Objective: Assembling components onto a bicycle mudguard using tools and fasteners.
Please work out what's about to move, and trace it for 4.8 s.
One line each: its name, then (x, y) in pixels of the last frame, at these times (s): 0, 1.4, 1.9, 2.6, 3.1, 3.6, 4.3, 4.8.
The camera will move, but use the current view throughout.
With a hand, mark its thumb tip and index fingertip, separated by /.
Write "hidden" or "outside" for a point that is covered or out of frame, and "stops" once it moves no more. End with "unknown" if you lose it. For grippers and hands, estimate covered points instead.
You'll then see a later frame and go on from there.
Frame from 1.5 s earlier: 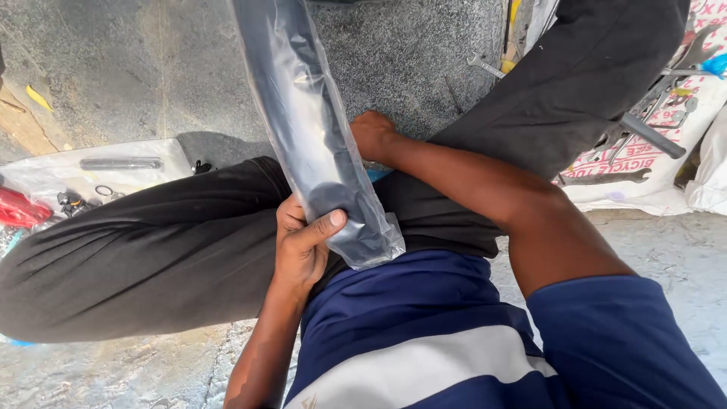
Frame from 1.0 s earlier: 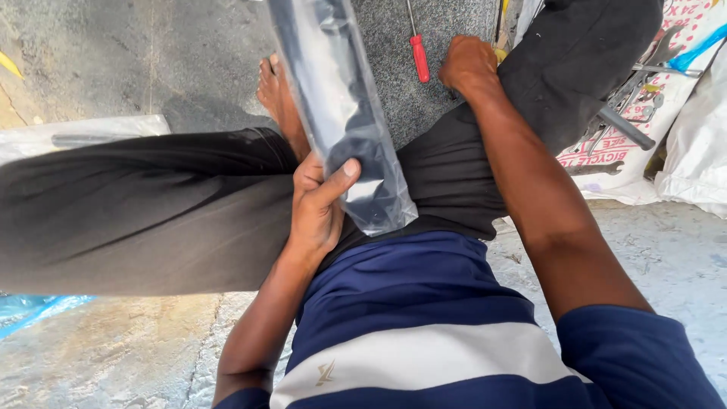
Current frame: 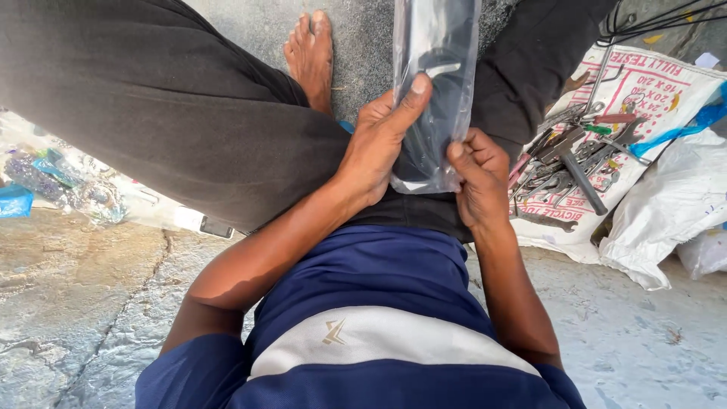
black mudguard in clear plastic sleeve: (437, 74) (434, 74) (440, 76) (434, 64) outside outside outside (469, 27)
thin steel pin: hidden (504, 121) (445, 139) hidden hidden hidden hidden hidden
left hand: (420, 89)/(441, 103) (441, 110)/(446, 94) (440, 140)/(439, 114) (432, 133)/(434, 109) (437, 106)/(444, 73) (428, 96)/(431, 70) (384, 107)/(392, 90) (451, 110)/(457, 105)
right hand: (468, 144)/(456, 149) (507, 144)/(513, 126) (458, 154)/(459, 148) (443, 123)/(447, 120) outside outside outside (459, 128)/(476, 115)

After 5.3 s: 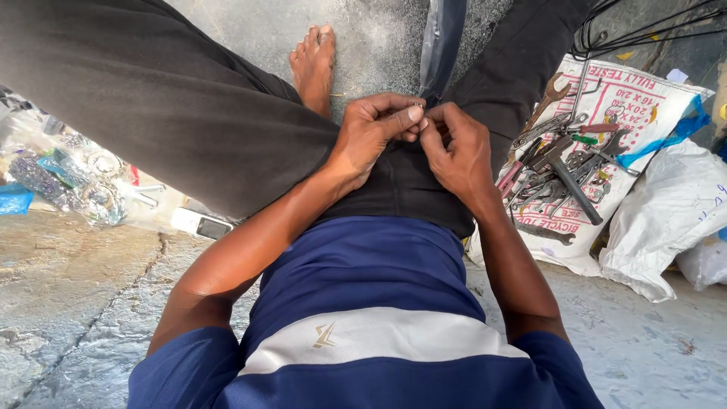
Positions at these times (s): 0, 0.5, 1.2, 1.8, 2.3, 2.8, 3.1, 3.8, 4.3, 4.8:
black mudguard in clear plastic sleeve: (443, 40) (443, 40) (443, 40) (443, 40) (443, 40) (443, 40) (443, 40) (443, 40) (443, 40) outside
small oval metal clamp plate: hidden hidden hidden hidden (425, 113) (441, 104) (456, 76) (479, 46) (476, 51) (479, 64)
small silver bolt: (421, 109) (418, 109) (416, 108) (419, 113) (423, 113) (437, 105) (452, 76) (467, 43) (461, 35) (457, 71)
left hand: (414, 110)/(421, 105) (413, 112)/(420, 108) (411, 113)/(417, 108) (417, 116)/(422, 111) (420, 125)/(427, 107) (432, 115)/(442, 94) (449, 85)/(458, 61) (472, 52)/(470, 47) (465, 44)/(465, 32) (432, 74)/(413, 60)
right hand: (424, 119)/(428, 124) (422, 122)/(428, 122) (421, 122)/(423, 125) (418, 127)/(426, 112) (435, 114)/(429, 120) (454, 105)/(446, 110) (470, 73)/(458, 80) (487, 57)/(488, 50) (488, 51)/(495, 46) unknown

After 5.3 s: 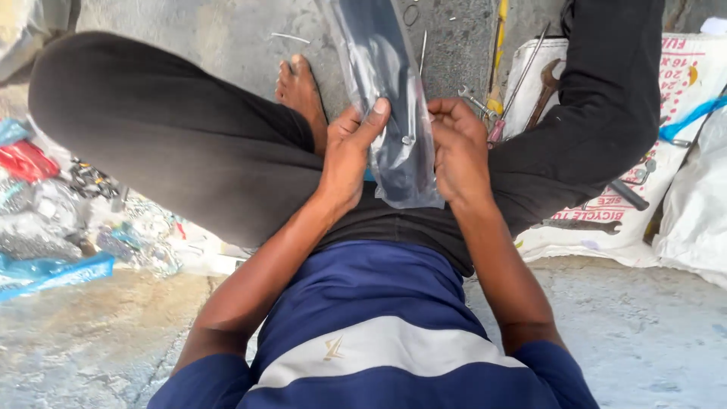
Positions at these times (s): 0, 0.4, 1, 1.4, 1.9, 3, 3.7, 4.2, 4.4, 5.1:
black mudguard in clear plastic sleeve: (382, 74) (372, 92) (380, 92) (372, 93) (387, 91) (387, 78) (398, 9) outside outside (388, 12)
thin steel pin: (423, 51) (444, 71) (498, 121) (426, 54) stops
small oval metal clamp plate: (430, 106) (431, 120) (490, 163) (441, 164) (391, 165) (393, 145) (421, 125) (430, 124) (429, 124) (411, 133)
small silver bolt: (407, 140) (388, 151) (389, 153) (390, 154) (390, 156) hidden hidden hidden hidden hidden
left hand: (385, 107)/(396, 108) (390, 165)/(385, 134) (391, 168)/(386, 142) (385, 168)/(379, 134) (393, 170)/(385, 140) (374, 160)/(369, 128) (417, 141)/(425, 119) (421, 134)/(426, 126) (418, 136)/(427, 124) (427, 158)/(427, 137)
right hand: (427, 114)/(426, 100) (437, 124)/(440, 114) (495, 148)/(488, 139) (429, 77)/(431, 59) (394, 168)/(398, 160) (402, 145)/(412, 103) (433, 130)/(434, 94) (437, 131)/(436, 99) (436, 131)/(434, 96) (421, 140)/(428, 139)

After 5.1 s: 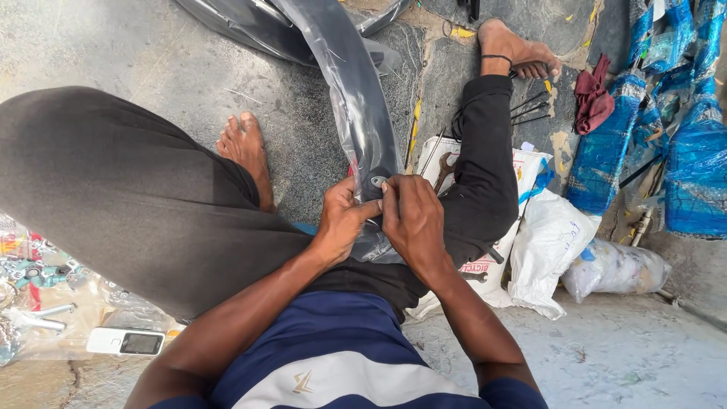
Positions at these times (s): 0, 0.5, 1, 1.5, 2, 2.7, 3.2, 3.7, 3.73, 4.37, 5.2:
black mudguard in clear plastic sleeve: (357, 91) (359, 104) (363, 110) (367, 115) (309, 140) (340, 160) (343, 160) (346, 156) (348, 157) (344, 151) (353, 72)
thin steel pin: (370, 127) (370, 127) (370, 127) (370, 127) (370, 127) (389, 205) (373, 214) (356, 223) (355, 224) (421, 199) hidden
small oval metal clamp plate: (379, 181) hidden hidden hidden (331, 200) (355, 211) (359, 213) (357, 213) (360, 214) (350, 203) hidden
left hand: (385, 204)/(384, 187) (385, 203)/(387, 184) (387, 201)/(388, 181) (382, 203)/(383, 184) (337, 221)/(335, 198) (357, 228)/(349, 201) (351, 233)/(349, 204) (350, 233)/(351, 208) (351, 233)/(351, 209) (342, 228)/(345, 201) (350, 183)/(332, 145)
right hand: (387, 186)/(393, 185) (386, 185)/(394, 190) (387, 183)/(396, 184) (386, 182)/(394, 184) (374, 134)/(382, 141) (403, 211)/(401, 212) (352, 229)/(356, 230) (351, 234)/(357, 233) (350, 231)/(356, 230) (433, 216)/(435, 223) (341, 157)/(367, 114)

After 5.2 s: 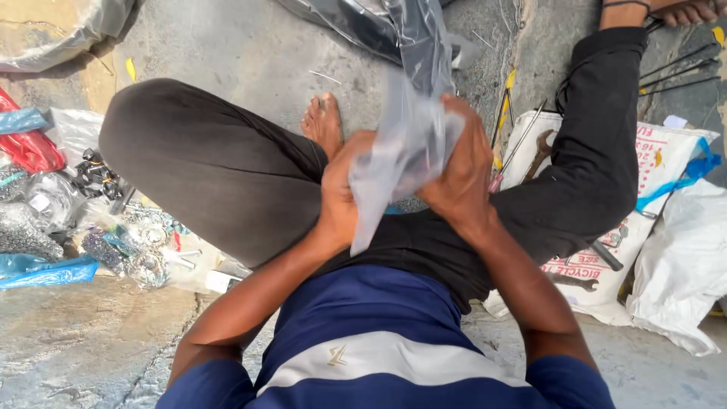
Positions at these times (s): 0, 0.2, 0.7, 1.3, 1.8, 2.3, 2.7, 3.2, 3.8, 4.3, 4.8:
black mudguard in clear plastic sleeve: (424, 62) (448, 85) (510, 68) (492, 65) (511, 72) (453, 153) (428, 164) (418, 158) (420, 163) stops
U-shaped black wire mudguard stay: hidden hidden hidden hidden hidden hidden (498, 216) (471, 186) (491, 201) (481, 185) (488, 198)
small oval metal clamp plate: hidden hidden hidden hidden hidden (450, 239) (421, 238) (417, 247) (412, 256) hidden hidden
left hand: (406, 186)/(390, 146) (428, 216)/(422, 196) (437, 211)/(433, 193) (418, 219)/(421, 196) (456, 215)/(454, 198) (411, 241)/(447, 230) (418, 263)/(429, 215) (399, 256)/(397, 234) (390, 266)/(391, 254) (398, 267)/(392, 253) (403, 265)/(397, 257)
right hand: (405, 153)/(438, 109) (416, 198)/(443, 154) (650, 143)/(657, 139) (598, 140)/(606, 136) (576, 122)/(628, 147) (647, 188)/(628, 173) (498, 226)/(511, 165) (443, 225)/(430, 208) (471, 230)/(454, 222) (466, 230)/(445, 215) (505, 203)/(461, 224)

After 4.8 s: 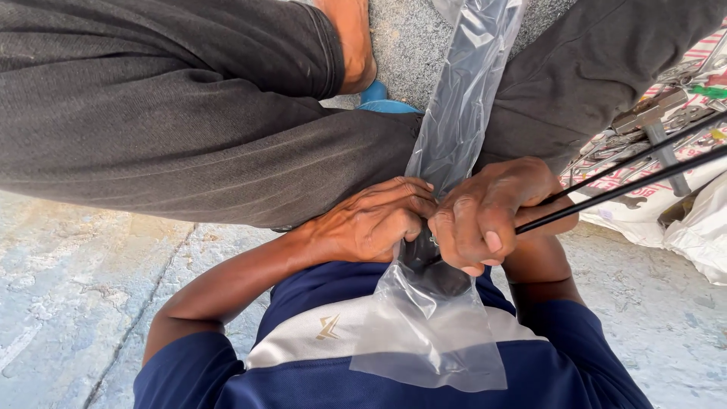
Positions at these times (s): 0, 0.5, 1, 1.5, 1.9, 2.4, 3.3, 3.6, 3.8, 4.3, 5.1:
black mudguard in clear plastic sleeve: (460, 102) (456, 102) (460, 102) (459, 104) (459, 104) (471, 96) (462, 85) (470, 82) (466, 83) (461, 73) (455, 92)
U-shaped black wire mudguard stay: (545, 210) (539, 203) (552, 182) (534, 194) (520, 193) (508, 170) (493, 145) (493, 145) (510, 154) (501, 130) (516, 142)
small oval metal clamp plate: hidden hidden (431, 229) (431, 230) (431, 231) (427, 221) (433, 213) (435, 213) (438, 220) (436, 217) hidden
left hand: (414, 230)/(406, 230) (413, 230)/(410, 229) (411, 231)/(406, 228) (410, 230)/(410, 231) (408, 224)/(416, 214) (427, 232)/(404, 197) (417, 221)/(431, 215) (426, 224)/(415, 207) (429, 238)/(411, 212) (430, 240)/(403, 216) (422, 238)/(404, 230)
right hand: (572, 219)/(493, 245) (521, 233)/(486, 243) (537, 228)/(516, 186) (497, 239)/(477, 231) (476, 241)/(455, 145) (471, 208)/(453, 119) (467, 184)/(436, 102) (470, 183)/(437, 103) (475, 190)/(453, 92) (489, 178)/(436, 102) (477, 202)/(466, 186)

